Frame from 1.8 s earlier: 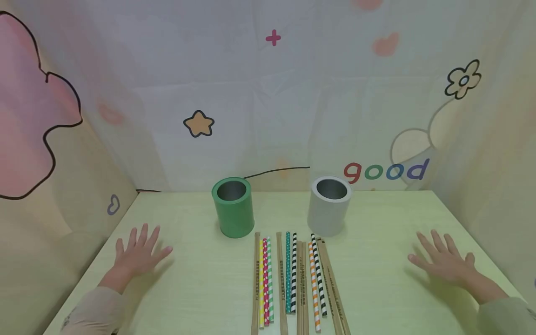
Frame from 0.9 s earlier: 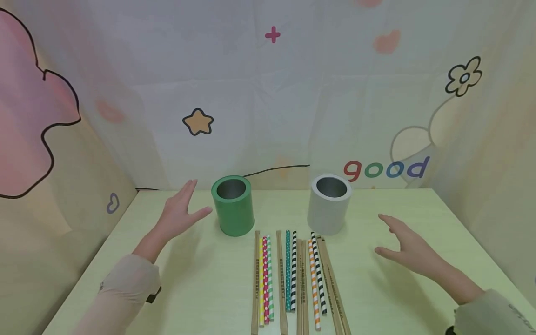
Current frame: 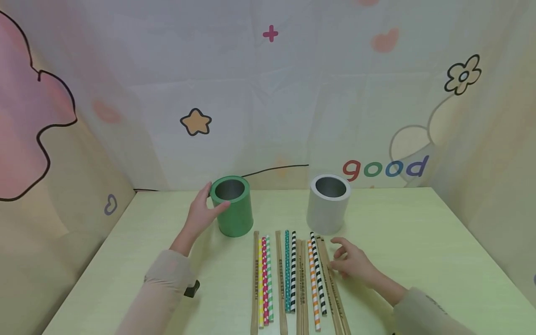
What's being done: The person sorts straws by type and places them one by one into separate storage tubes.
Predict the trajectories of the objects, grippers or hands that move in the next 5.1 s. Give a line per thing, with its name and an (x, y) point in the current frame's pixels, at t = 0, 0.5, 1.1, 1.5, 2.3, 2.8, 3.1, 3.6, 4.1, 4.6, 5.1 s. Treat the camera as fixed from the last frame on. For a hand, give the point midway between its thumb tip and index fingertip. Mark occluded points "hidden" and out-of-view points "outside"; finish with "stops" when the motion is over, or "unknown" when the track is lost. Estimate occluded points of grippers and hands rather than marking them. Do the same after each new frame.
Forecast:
brown paper-wrapped straw: (336, 288) (336, 288) (338, 287) (340, 287) (341, 278) (323, 234) (308, 193) (283, 152) (265, 154) (247, 177) (246, 183)
right hand: (328, 246) (325, 248) (326, 251) (329, 252) (327, 239) (315, 203) (306, 171) (291, 137) (276, 144) (255, 165) (252, 176)

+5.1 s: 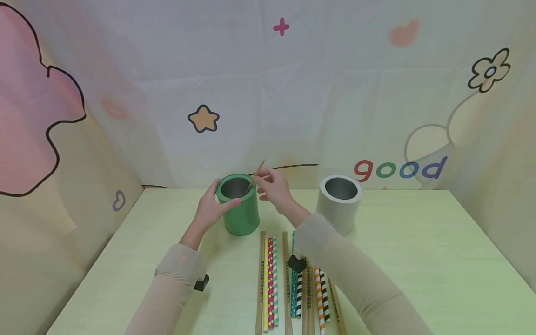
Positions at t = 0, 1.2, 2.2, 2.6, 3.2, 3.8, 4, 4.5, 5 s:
brown paper-wrapped straw: (334, 293) (334, 293) (334, 293) (335, 293) (346, 291) (346, 278) (340, 260) (314, 201) (293, 160)
right hand: (260, 176) (311, 223) (324, 249) (323, 250) (328, 250) (325, 228) (323, 214) (315, 166) (311, 139)

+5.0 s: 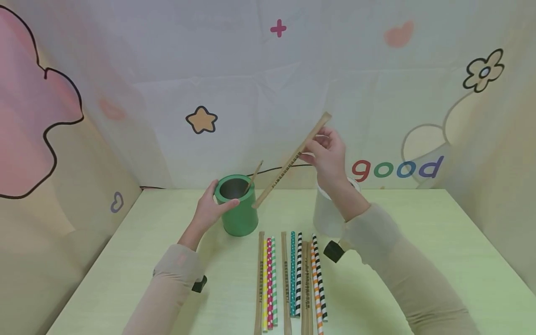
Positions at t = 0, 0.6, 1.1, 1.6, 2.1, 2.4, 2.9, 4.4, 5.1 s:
brown paper-wrapped straw: (291, 160) (273, 162) (253, 180) stops
right hand: (309, 139) (290, 151) (269, 165) (261, 175) (266, 184) (270, 191) (280, 208) (307, 255) (302, 256)

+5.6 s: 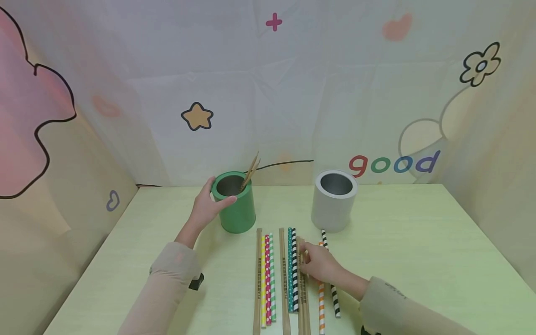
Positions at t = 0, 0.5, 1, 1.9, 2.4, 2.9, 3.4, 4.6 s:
brown paper-wrapped straw: (306, 290) (310, 289) (311, 289) (310, 288) (312, 289) (313, 287) (310, 250) (269, 153)
right hand: (300, 254) (302, 252) (303, 249) (304, 248) (303, 250) (304, 245) (300, 214) (277, 142)

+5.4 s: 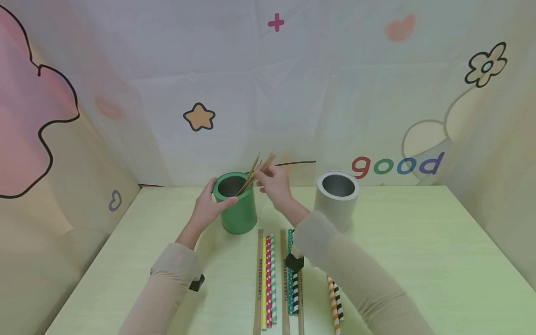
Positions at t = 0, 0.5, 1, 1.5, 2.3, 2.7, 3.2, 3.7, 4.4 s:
right hand: (259, 172) (256, 179) (267, 188) (278, 200) (294, 232) (296, 243) (297, 250) stops

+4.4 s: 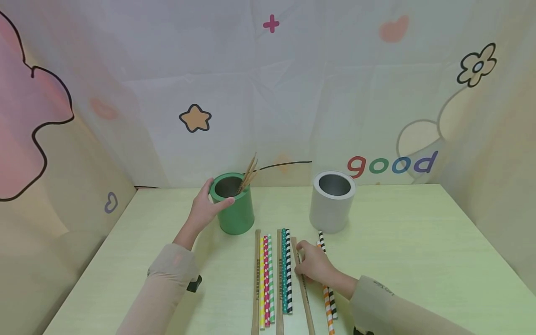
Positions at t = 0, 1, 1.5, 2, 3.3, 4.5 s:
brown paper-wrapped straw: (303, 288) (309, 287) (311, 284) (301, 247) (271, 158) (249, 176)
right hand: (297, 252) (299, 250) (298, 248) (291, 213) (280, 146) (260, 170)

